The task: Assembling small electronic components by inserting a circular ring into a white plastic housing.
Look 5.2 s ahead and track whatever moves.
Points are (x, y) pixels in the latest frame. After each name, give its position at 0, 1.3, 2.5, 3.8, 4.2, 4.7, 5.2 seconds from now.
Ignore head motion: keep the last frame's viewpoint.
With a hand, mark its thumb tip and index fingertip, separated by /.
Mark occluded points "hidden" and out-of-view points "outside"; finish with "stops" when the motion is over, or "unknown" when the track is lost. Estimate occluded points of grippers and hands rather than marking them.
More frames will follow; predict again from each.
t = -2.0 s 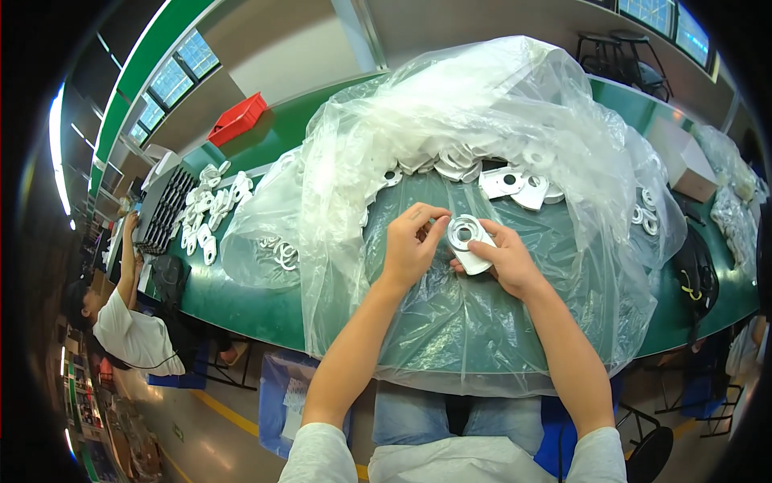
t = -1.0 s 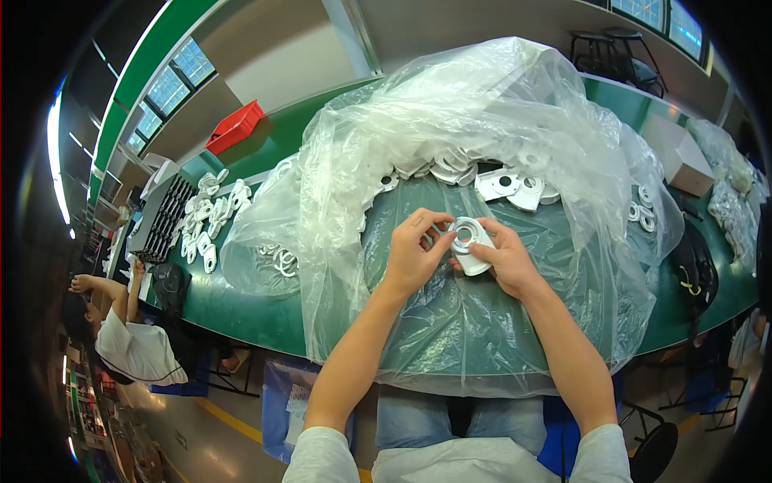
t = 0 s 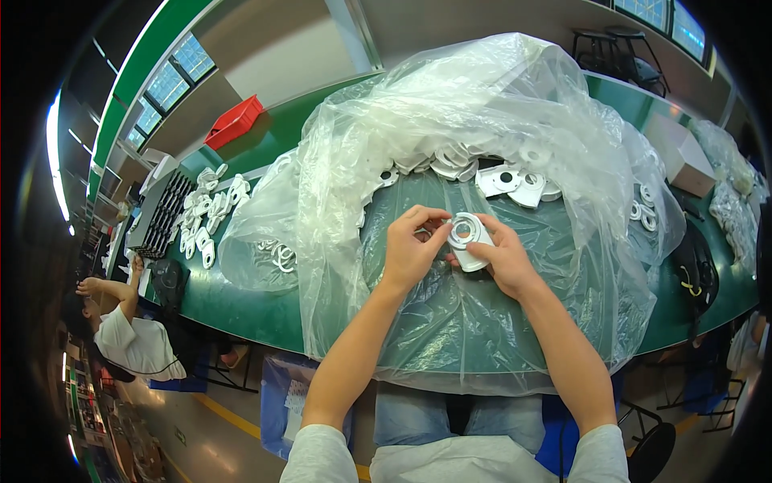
right hand: (469, 245)/(460, 222) (467, 235)/(454, 225) (481, 223)/(462, 235) (480, 221)/(470, 229) (474, 226)/(464, 231) (475, 230)/(465, 229) (471, 233)/(464, 239)

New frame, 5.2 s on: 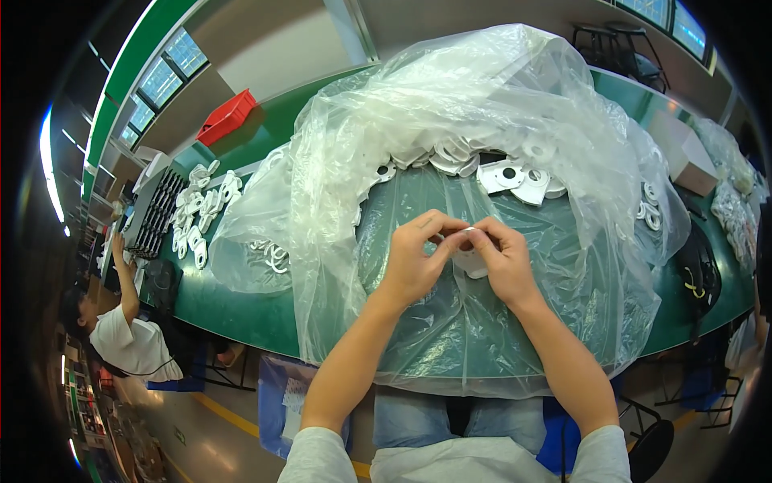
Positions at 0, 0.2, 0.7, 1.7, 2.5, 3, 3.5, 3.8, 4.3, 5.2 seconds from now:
white plastic housing: (499, 176) (499, 176) (499, 176) (499, 176) (484, 214) (461, 265) (445, 253) (459, 251) (456, 252) (454, 244)
white round ring insert: hidden hidden hidden hidden (631, 209) (518, 208) (444, 233) (461, 231) (454, 237) (453, 228)
white C-shaped ring: hidden hidden hidden hidden hidden hidden hidden hidden (288, 259) (451, 224)
left hand: (461, 238)/(462, 226) (463, 240)/(464, 219) (455, 228)/(457, 221) (224, 224)/(210, 212) (472, 209)/(471, 196) (449, 249)/(456, 235) (431, 238)/(436, 221) (364, 254)/(354, 232) (281, 252)/(283, 246) (437, 212)/(437, 209)
right hand: (473, 232)/(465, 238) (478, 230)/(468, 223) (472, 258)/(461, 222) (476, 234)/(465, 242) (632, 216)/(632, 205) (544, 231)/(539, 219) (455, 239)/(450, 219) (469, 237)/(453, 230) (462, 237)/(445, 235) (480, 214)/(447, 223)

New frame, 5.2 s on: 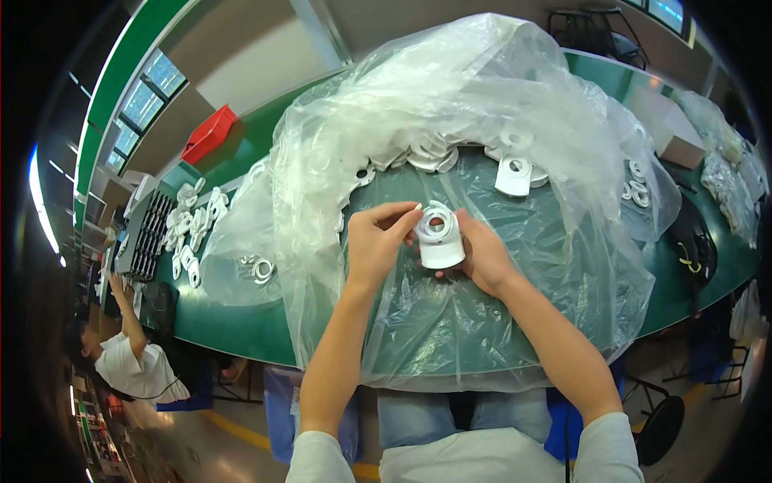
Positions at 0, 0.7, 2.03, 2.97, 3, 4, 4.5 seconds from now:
left hand: (419, 209)/(419, 205) (424, 216)/(425, 208) (431, 224)/(433, 217) (429, 220)/(432, 214) (430, 221)/(433, 215) (424, 217)/(432, 210) (409, 218)/(416, 219)
right hand: (463, 207)/(431, 219) (442, 236)/(433, 216) (459, 215)/(449, 224) (453, 227)/(444, 224) (453, 228)/(446, 223) (460, 220)/(454, 214) (456, 220)/(444, 216)

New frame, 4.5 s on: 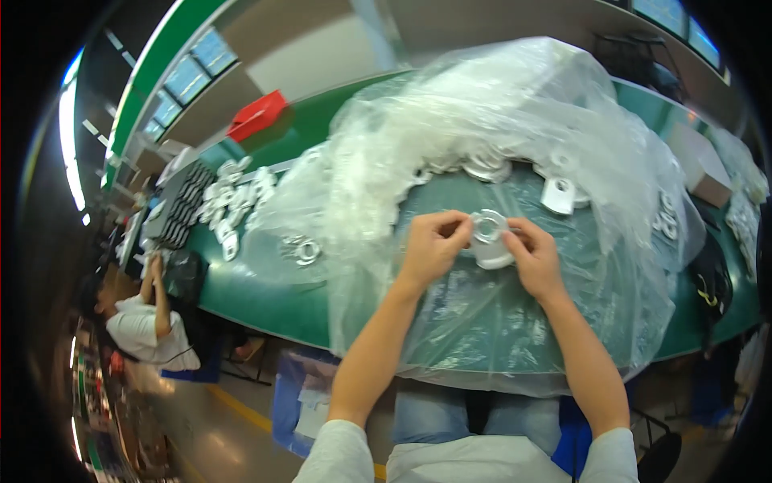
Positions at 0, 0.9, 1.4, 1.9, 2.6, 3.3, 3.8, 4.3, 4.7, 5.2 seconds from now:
white plastic housing: (558, 194) (558, 194) (551, 187) (501, 243) (487, 240) (504, 233) (493, 247) (496, 247) (494, 242) (488, 245)
white round ring insert: hidden hidden (678, 231) (682, 209) (491, 229) (506, 226) (499, 234) (500, 232) (498, 230) (490, 231)
white C-shaped ring: hidden hidden hidden hidden hidden hidden hidden (308, 227) (368, 221) (481, 214)
left hand: (470, 222)/(475, 224) (345, 205)/(341, 185) (568, 209)/(554, 195) (487, 237)/(501, 214) (480, 230)/(487, 215) (512, 259)/(511, 236) (321, 248)/(318, 244) (306, 223)/(305, 220) (278, 233)/(277, 224) (465, 217)/(469, 212)
right hand: (511, 231)/(500, 225) (519, 240)/(511, 239) (676, 237)/(676, 231) (676, 212)/(678, 205) (509, 229)/(500, 233) (521, 232)/(504, 235) (515, 231)/(498, 233) (510, 236)/(498, 233) (500, 258)/(495, 226) (497, 258)/(492, 227)

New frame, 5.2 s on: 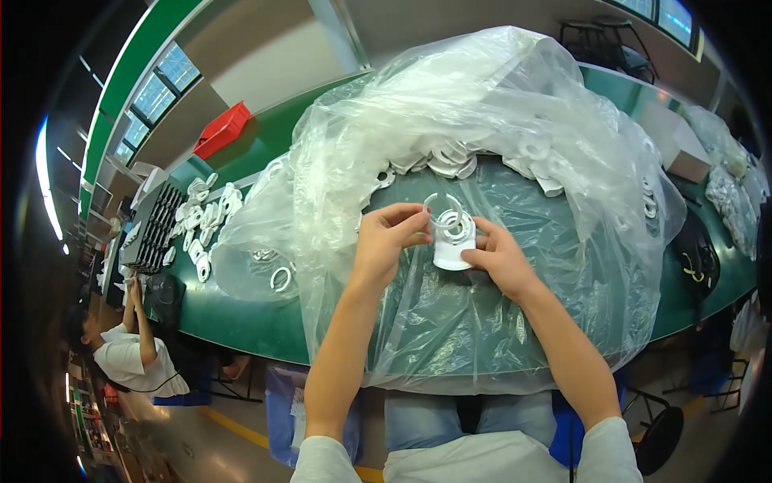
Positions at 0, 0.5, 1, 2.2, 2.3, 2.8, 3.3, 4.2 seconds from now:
white plastic housing: (454, 242) (457, 241) (461, 242) (461, 245) (460, 245) (463, 246) (460, 249) (468, 247)
white C-shaped ring: (443, 210) (455, 222) (460, 225) (457, 228) (456, 228) (458, 229) (457, 232) (463, 229)
left hand: (426, 215)/(430, 210) (439, 227)/(437, 218) (446, 234)/(441, 226) (441, 232)/(440, 219) (441, 232)/(440, 219) (442, 232)/(442, 219) (443, 233)/(443, 218) (448, 240)/(453, 226)
right hand: (464, 254)/(457, 223) (465, 252)/(458, 223) (463, 240)/(460, 221) (462, 247)/(458, 220) (461, 248)/(458, 220) (461, 248)/(458, 221) (460, 251)/(456, 228) (473, 231)/(464, 224)

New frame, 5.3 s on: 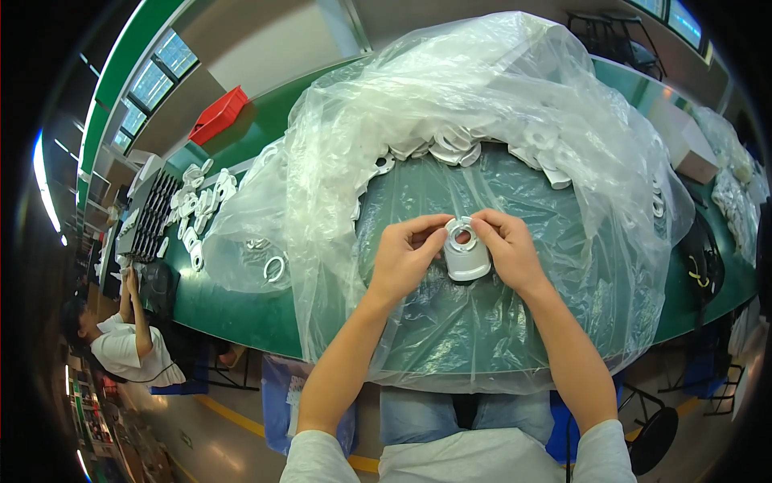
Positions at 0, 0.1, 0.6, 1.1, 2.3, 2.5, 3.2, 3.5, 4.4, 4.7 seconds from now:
white plastic housing: (466, 251) (464, 249) (463, 251) (455, 233) (474, 255) (476, 235) (479, 244) (481, 271) (370, 247) (220, 306)
white round ring insert: (462, 237) (461, 235) (460, 236) (450, 218) (471, 226) (475, 227) hidden hidden (364, 229) (215, 302)
white C-shaped ring: (462, 233) (461, 231) (460, 232) (450, 216) (470, 270) (472, 226) (476, 243) (483, 276) (362, 229) (214, 303)
left hand: (444, 229)/(453, 219) (445, 230)/(453, 220) (442, 227)/(448, 218) (441, 226)/(439, 203) (452, 262)/(457, 248) (455, 244)/(448, 224) (459, 250)/(458, 238) (465, 273)/(465, 256) (331, 237)/(335, 233) (205, 296)/(207, 299)
right hand: (474, 222)/(463, 229) (476, 224)/(463, 227) (473, 230)/(461, 219) (467, 234)/(460, 214) (473, 269)/(470, 255) (484, 231)/(476, 225) (479, 248)/(479, 237) (477, 278)/(487, 264) (505, 211)/(487, 210) (492, 215)/(480, 220)

